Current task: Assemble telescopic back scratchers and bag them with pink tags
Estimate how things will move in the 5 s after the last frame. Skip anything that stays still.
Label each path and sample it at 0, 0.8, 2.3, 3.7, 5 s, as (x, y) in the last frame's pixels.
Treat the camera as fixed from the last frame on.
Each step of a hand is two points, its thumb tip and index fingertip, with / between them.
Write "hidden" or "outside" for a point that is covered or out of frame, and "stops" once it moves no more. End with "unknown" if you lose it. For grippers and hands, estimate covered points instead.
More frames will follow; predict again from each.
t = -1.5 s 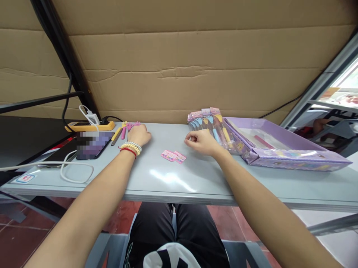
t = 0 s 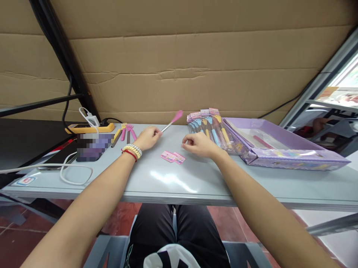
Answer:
pink claw on telescopic metal rod: (168, 125) (193, 129) (193, 130) (190, 131) (193, 128)
pink handle grip: (133, 135) (133, 135) hidden (163, 137) (161, 139)
left hand: (160, 133)/(159, 136) (161, 135)/(157, 130) (145, 139)/(144, 136) (167, 136)/(163, 141) (170, 138)/(168, 143)
right hand: (183, 145)/(183, 145) (189, 123)/(184, 129) (188, 131)/(189, 133) (186, 128)/(187, 131) (192, 121)/(190, 127)

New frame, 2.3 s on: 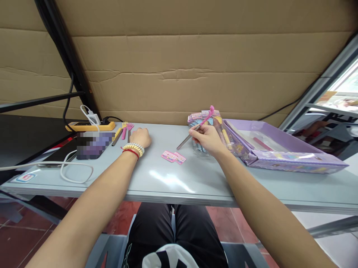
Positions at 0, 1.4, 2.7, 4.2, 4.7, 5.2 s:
left hand: (145, 138)/(145, 135) (168, 136)/(164, 141) (171, 138)/(169, 143) (172, 141)/(163, 146) stops
right hand: (189, 131)/(190, 133) (188, 128)/(188, 131) (194, 121)/(192, 127) stops

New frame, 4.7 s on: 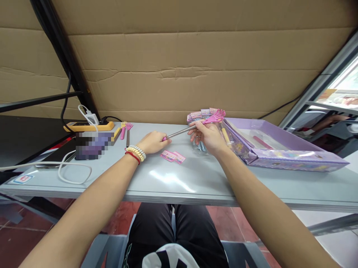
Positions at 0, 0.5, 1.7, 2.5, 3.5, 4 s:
pink claw on telescopic metal rod: (196, 127) (196, 127) (199, 126) (201, 126) (202, 124) (208, 120)
pink handle grip: (162, 139) (164, 141) (166, 139) (165, 139) (162, 135) (159, 132)
left hand: (171, 140)/(163, 145) (171, 142)/(163, 147) (175, 141)/(167, 146) (176, 142)/(172, 146) (166, 139)/(168, 134) (162, 133)/(164, 131)
right hand: (193, 121)/(191, 126) (194, 120)/(191, 127) (197, 117)/(194, 124) (201, 121)/(198, 124) (203, 119)/(200, 122) (213, 107)/(208, 118)

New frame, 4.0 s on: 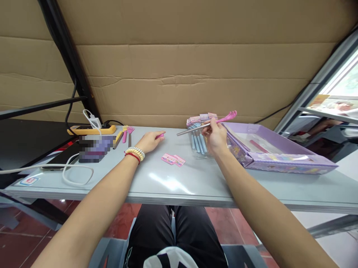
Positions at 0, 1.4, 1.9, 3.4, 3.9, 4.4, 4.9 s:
pink claw on telescopic metal rod: (206, 125) (201, 132) (194, 130) (198, 131) (185, 123) (185, 126) (183, 128)
pink handle grip: (160, 136) (175, 142) (173, 139) (181, 140) stops
left hand: (162, 137)/(164, 135) (179, 143)/(172, 149) (180, 140)/(173, 147) (181, 143)/(171, 150) (181, 148)/(179, 152) stops
right hand: (211, 113)/(206, 123) (212, 117)/(207, 131) (204, 116)/(203, 127) (216, 107)/(213, 120) (171, 99)/(187, 111) (172, 106)/(187, 111) (172, 112)/(184, 114)

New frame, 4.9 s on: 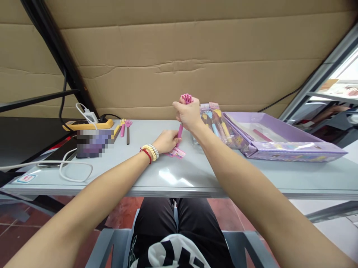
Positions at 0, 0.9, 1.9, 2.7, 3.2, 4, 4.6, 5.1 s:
pink claw on telescopic metal rod: (183, 119) (190, 124) (179, 132) (172, 132) (177, 128) (209, 117) (201, 114) (179, 125)
pink handle grip: (180, 133) (175, 131) (167, 136) hidden hidden hidden hidden (146, 133)
left hand: (179, 140)/(178, 145) (172, 134)/(175, 136) (175, 135)/(176, 135) (171, 133)/(170, 139) (173, 131)/(173, 133) (134, 121)/(137, 121) (148, 122)/(150, 122) (175, 126)/(173, 129)
right hand: (170, 101)/(184, 104) (210, 101)/(197, 114) (182, 133)/(186, 138) (181, 138)/(184, 138) (186, 121)/(187, 127) (299, 113)/(288, 119) (266, 99)/(257, 111) (191, 114)/(191, 128)

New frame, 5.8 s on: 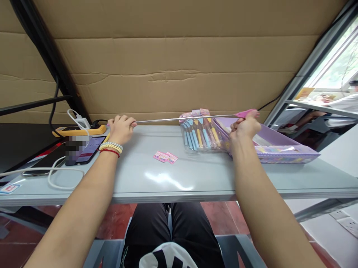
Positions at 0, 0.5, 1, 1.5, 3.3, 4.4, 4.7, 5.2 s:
pink claw on telescopic metal rod: (191, 118) (196, 120) (196, 122) (178, 126) (194, 125) (194, 126) (185, 123) (163, 134)
pink handle grip: hidden hidden hidden (128, 135) (97, 129) (101, 130) (117, 131) (131, 139)
left hand: (133, 122)/(133, 124) (127, 125)/(128, 126) (137, 128)/(140, 128) (154, 131)/(153, 134) (125, 120)/(124, 130) (126, 120)/(125, 128) (143, 120)/(140, 130) (158, 127)/(154, 138)
right hand: (260, 108)/(247, 117) (275, 115)/(261, 120) (261, 111)/(249, 119) (202, 113)/(200, 128) (271, 121)/(260, 126) (269, 121)/(262, 120) (250, 112)/(233, 118) (179, 127)/(177, 139)

